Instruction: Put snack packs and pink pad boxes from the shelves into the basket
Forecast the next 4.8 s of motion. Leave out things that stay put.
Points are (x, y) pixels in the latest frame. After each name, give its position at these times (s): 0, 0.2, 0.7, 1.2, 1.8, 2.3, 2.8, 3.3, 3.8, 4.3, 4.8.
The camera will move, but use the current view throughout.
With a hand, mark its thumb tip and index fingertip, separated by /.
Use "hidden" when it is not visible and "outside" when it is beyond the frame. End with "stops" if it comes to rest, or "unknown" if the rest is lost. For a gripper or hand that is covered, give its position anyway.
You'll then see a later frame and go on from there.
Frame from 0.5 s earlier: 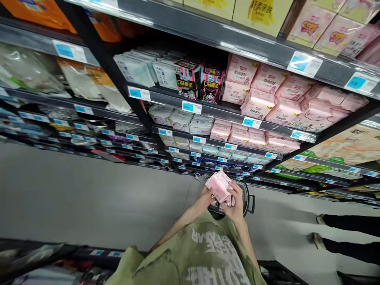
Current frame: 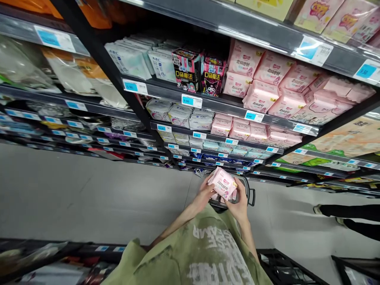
pink pad pack: (223, 183) (223, 183) (227, 188) (226, 187) (226, 188) (228, 199) (225, 191) (226, 192) (222, 188) (218, 187) (225, 191)
left hand: (214, 184)/(214, 175) (215, 183)/(214, 176) (218, 186)/(219, 180) (218, 189)/(217, 178) (221, 199)/(220, 185) (222, 196)/(223, 189) (217, 191)/(215, 187) (219, 192)/(217, 187) (223, 200)/(219, 183) (217, 188)/(216, 184) (218, 190)/(217, 183)

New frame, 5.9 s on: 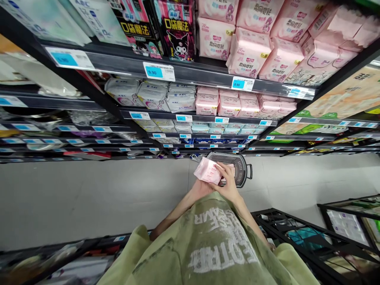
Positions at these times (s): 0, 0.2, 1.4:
pink pad pack: (208, 171) (207, 169) (220, 164)
left hand: (207, 168)/(216, 168) (203, 167)/(213, 167) (218, 173)/(214, 156)
right hand: (210, 183)/(214, 165) (214, 180)/(218, 165) (228, 177)/(229, 167)

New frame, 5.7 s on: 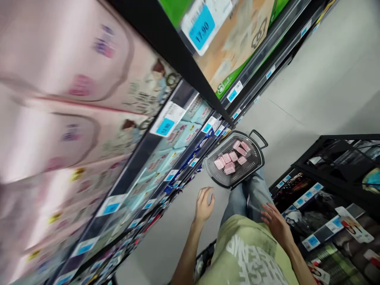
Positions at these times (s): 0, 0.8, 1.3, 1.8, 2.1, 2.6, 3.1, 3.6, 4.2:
pink pad pack: (218, 165) (218, 162) (217, 174) (211, 212) (198, 215) (211, 215) (224, 216) (219, 249) (208, 283)
left hand: (213, 196)/(215, 189) (224, 163)/(216, 163) unknown

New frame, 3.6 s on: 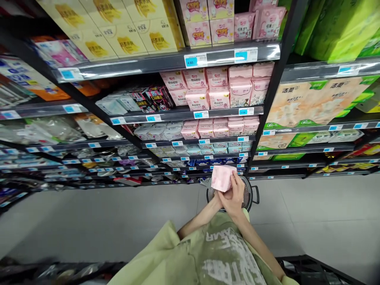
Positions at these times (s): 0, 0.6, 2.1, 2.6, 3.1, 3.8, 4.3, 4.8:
pink pad pack: (223, 178) (217, 177) (182, 122) hidden hidden hidden hidden hidden
left hand: (229, 182)/(239, 183) (224, 177)/(227, 174) (186, 123)/(180, 116) unknown
right hand: (221, 189)/(232, 176) (220, 190)/(227, 176) (221, 169)/(216, 167) (223, 169)/(220, 167) (227, 172)/(226, 171) (233, 217)/(227, 218) unknown

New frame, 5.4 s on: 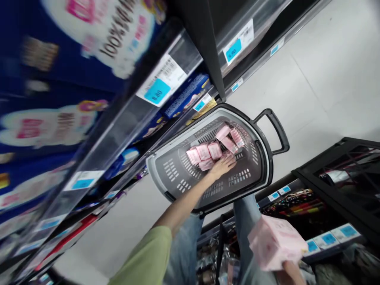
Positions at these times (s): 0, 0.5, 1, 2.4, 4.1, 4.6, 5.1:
pink pad pack: (246, 218) (291, 260) hidden hidden hidden hidden hidden
pink pad pack: (229, 158) (224, 170) hidden hidden hidden hidden hidden
left hand: (228, 171)/(238, 166) (219, 183)/(229, 168) unknown

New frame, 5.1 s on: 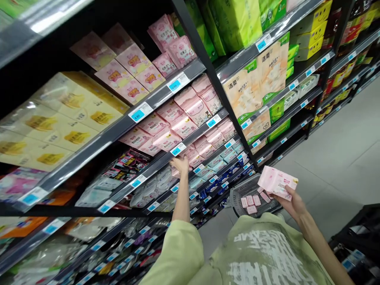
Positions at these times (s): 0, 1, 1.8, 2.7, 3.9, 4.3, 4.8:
pink pad pack: (277, 182) (254, 183) (247, 185) (256, 192) (206, 155) (202, 146) hidden
left hand: (188, 157)/(178, 154) (260, 195)/(248, 178) (249, 187)/(242, 182) (256, 206)/(248, 181) (204, 164)/(199, 151) (198, 153)/(197, 142) (198, 146)/(197, 144)
right hand: (281, 185)/(276, 180) (266, 184)/(260, 185) (259, 185)/(262, 189) (261, 189)/(260, 182) (257, 189)/(256, 183) (257, 190)/(256, 187) (255, 192)/(255, 190)

